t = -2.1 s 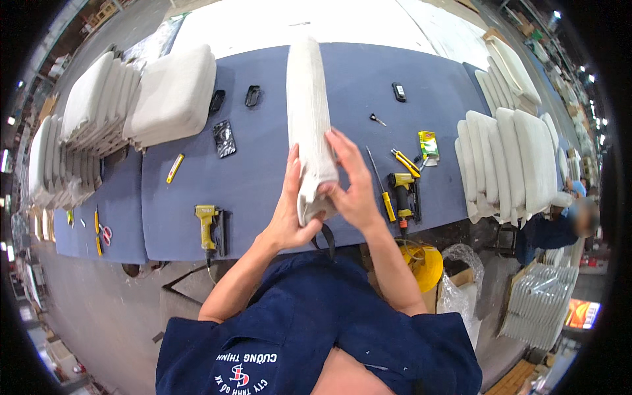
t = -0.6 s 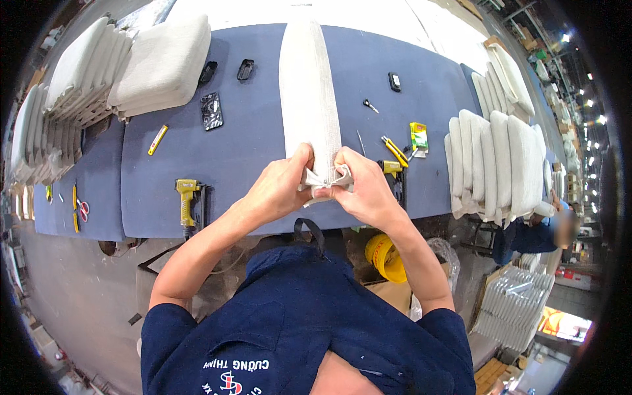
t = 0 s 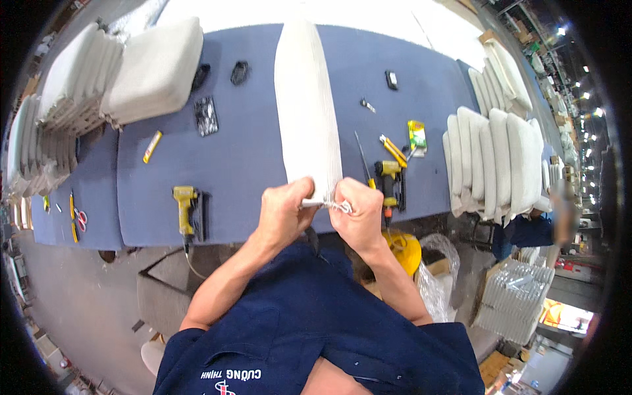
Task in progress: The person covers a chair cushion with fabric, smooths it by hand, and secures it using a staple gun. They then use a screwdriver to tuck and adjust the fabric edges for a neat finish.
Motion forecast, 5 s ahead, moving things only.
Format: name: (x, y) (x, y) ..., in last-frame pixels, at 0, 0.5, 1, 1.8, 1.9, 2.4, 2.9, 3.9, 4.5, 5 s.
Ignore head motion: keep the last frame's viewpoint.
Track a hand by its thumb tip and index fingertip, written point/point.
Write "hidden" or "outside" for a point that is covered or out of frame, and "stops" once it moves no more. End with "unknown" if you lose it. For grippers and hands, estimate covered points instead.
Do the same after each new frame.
light grey fabric-covered chair cushion: (307, 111) (327, 146) (365, 187) (318, 174) (327, 179) (328, 156) (320, 164) (282, 127) (275, 146) (265, 151)
left hand: (317, 200)/(304, 198) (275, 36)/(294, 37) (305, 166)/(319, 118) (266, 248)/(263, 200) (277, 256)/(278, 209) (283, 229)/(275, 179) (368, 97)/(369, 97) (303, 67)/(310, 56) (307, 108)/(321, 68) (237, 115)/(225, 99)
right hand: (333, 201)/(342, 202) (332, 267)/(357, 260) (437, 224)/(420, 226) (395, 88)/(366, 91) (388, 81)/(366, 89) (375, 68)/(373, 79) (369, 61)/(389, 54) (289, 107)/(325, 86) (313, 131)/(319, 131) (236, 86)/(245, 65)

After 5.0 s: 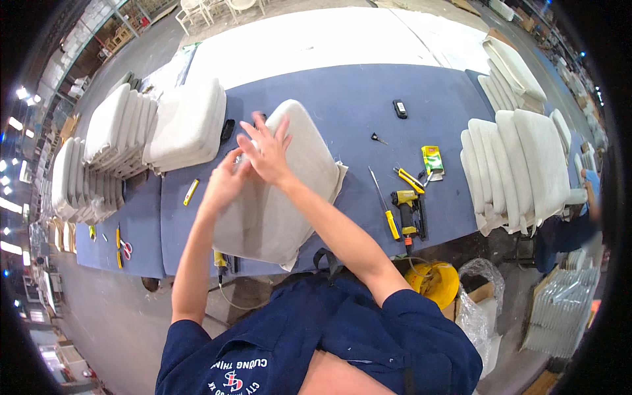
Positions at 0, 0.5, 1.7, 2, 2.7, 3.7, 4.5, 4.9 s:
light grey fabric-covered chair cushion: (278, 193) (310, 198) (353, 198) (336, 194) (336, 198) (299, 207) (313, 215) (310, 219)
left hand: (250, 164)/(242, 150) (308, 209)/(294, 164) (370, 89)/(356, 116) (342, 84)/(350, 108) (340, 99)/(350, 107) (273, 181)/(256, 158) (264, 170)/(263, 168) (268, 161)/(267, 159)
right hand: (245, 140)/(254, 121) (326, 130)/(315, 127) (370, 216)/(359, 209) (353, 209)/(352, 181) (340, 220)/(347, 177) (326, 221)/(339, 206) (366, 194)/(375, 196) (365, 195)/(372, 201)

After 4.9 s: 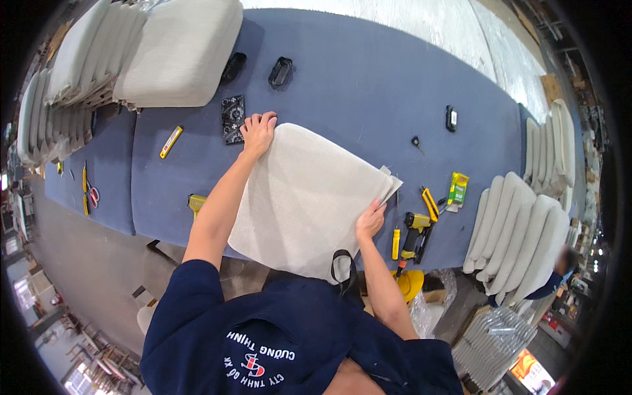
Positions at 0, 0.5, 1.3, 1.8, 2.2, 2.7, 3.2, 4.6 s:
light grey fabric-covered chair cushion: (308, 202) (314, 205) (302, 199) (304, 200) (307, 204) (303, 201) (314, 200) (313, 187)
yellow and black staple gun with orange hose fitting: (415, 235) (415, 235) (413, 230) (401, 198) (363, 189) (389, 210) (380, 216) (336, 224)
left hand: (274, 122)/(272, 116) (306, 140)/(301, 120) (374, 210)/(379, 185) (375, 208)/(380, 186) (380, 216)/(382, 202) (347, 203)/(354, 186) (262, 164)/(254, 147) (369, 235)/(374, 221)
right hand: (378, 199)/(381, 203) (377, 203)/(378, 206) (410, 232)/(434, 222) (398, 198)/(399, 198) (365, 194)/(373, 185) (389, 205)/(390, 202) (376, 212)/(378, 214) (346, 224)/(359, 213)

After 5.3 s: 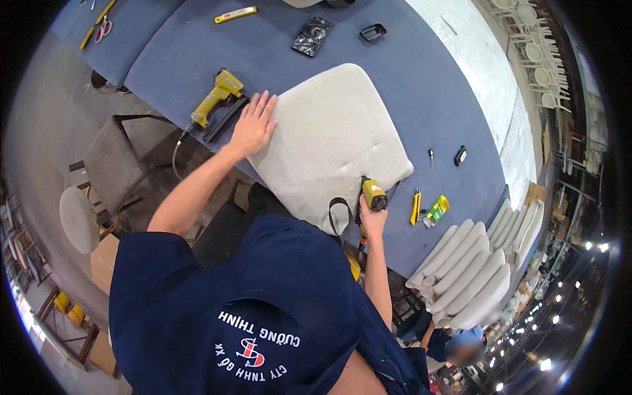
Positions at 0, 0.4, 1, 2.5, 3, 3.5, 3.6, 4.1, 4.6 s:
light grey fabric-covered chair cushion: (328, 146) (326, 142) (323, 140) (376, 137) (413, 169) (401, 159) (400, 159) (368, 135) (362, 140)
yellow and black staple gun with orange hose fitting: (371, 197) (373, 198) (319, 202) (390, 233) stops
left hand: (273, 119)/(273, 96) (305, 184)/(315, 158) (315, 244)/(327, 230) (373, 211)/(405, 164) (384, 200)/(410, 134) (371, 192)/(384, 116) (370, 191)/(385, 124) (378, 162)/(403, 138) (426, 43)/(424, 61)
right hand: (363, 197)/(367, 198) (363, 198)/(366, 199) (316, 213)/(325, 212) (381, 146)/(367, 131) (525, 196)/(542, 162) (517, 180)/(533, 138) (480, 165)/(506, 128) (352, 155)/(339, 135) (306, 196)/(315, 181)

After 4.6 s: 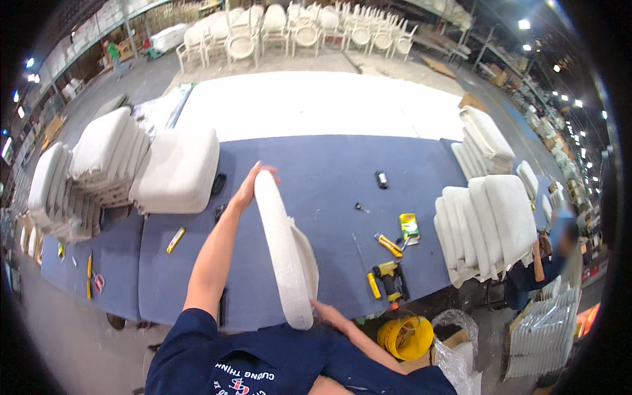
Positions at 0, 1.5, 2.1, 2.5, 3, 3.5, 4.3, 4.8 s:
light grey fabric-covered chair cushion: (288, 252) (296, 282) (298, 307) (303, 312) (300, 311) (299, 311) (301, 300) (304, 282)
left hand: (254, 167)/(268, 174) (235, 305)/(231, 303) (236, 300)/(226, 291) (262, 351)/(263, 344) (261, 347)/(263, 337) (247, 344)/(257, 351) (294, 352)/(295, 350) (291, 229)/(285, 218)
right hand: (307, 312)/(304, 298) (353, 300)/(353, 297) (355, 289)/(357, 285) (370, 324)/(365, 325) (356, 328)/(346, 320) (369, 316)/(363, 324) (307, 326)/(305, 337) (302, 323)/(299, 330)

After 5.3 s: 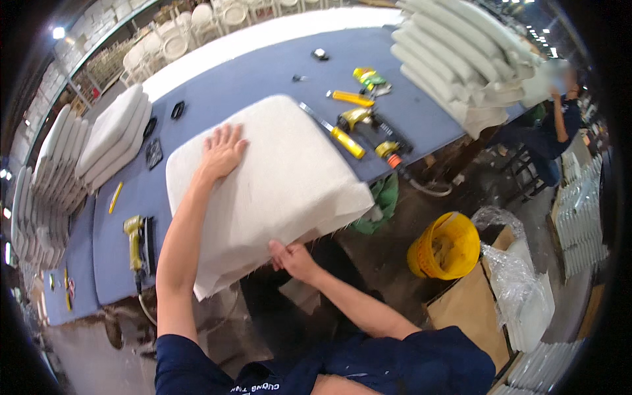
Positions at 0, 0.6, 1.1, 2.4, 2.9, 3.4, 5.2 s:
light grey fabric-covered chair cushion: (263, 188) (270, 181) (272, 179) (258, 189) (249, 220) (249, 220) (247, 191)
yellow and black staple gun with orange hose fitting: (371, 132) (371, 132) (373, 127) (309, 258) (373, 121) (383, 123) (373, 140)
left hand: (243, 143)/(237, 127) (281, 234)/(281, 198) (281, 235)/(284, 198) (275, 237)/(285, 199) outside/(336, 314) outside/(391, 391) (258, 250)/(249, 217)
right hand: (271, 241)/(279, 263) (280, 249)/(282, 261) (370, 136)/(377, 117) (298, 278)/(303, 257) (372, 136)/(386, 119) (369, 138)/(380, 118) (349, 240)/(339, 234)

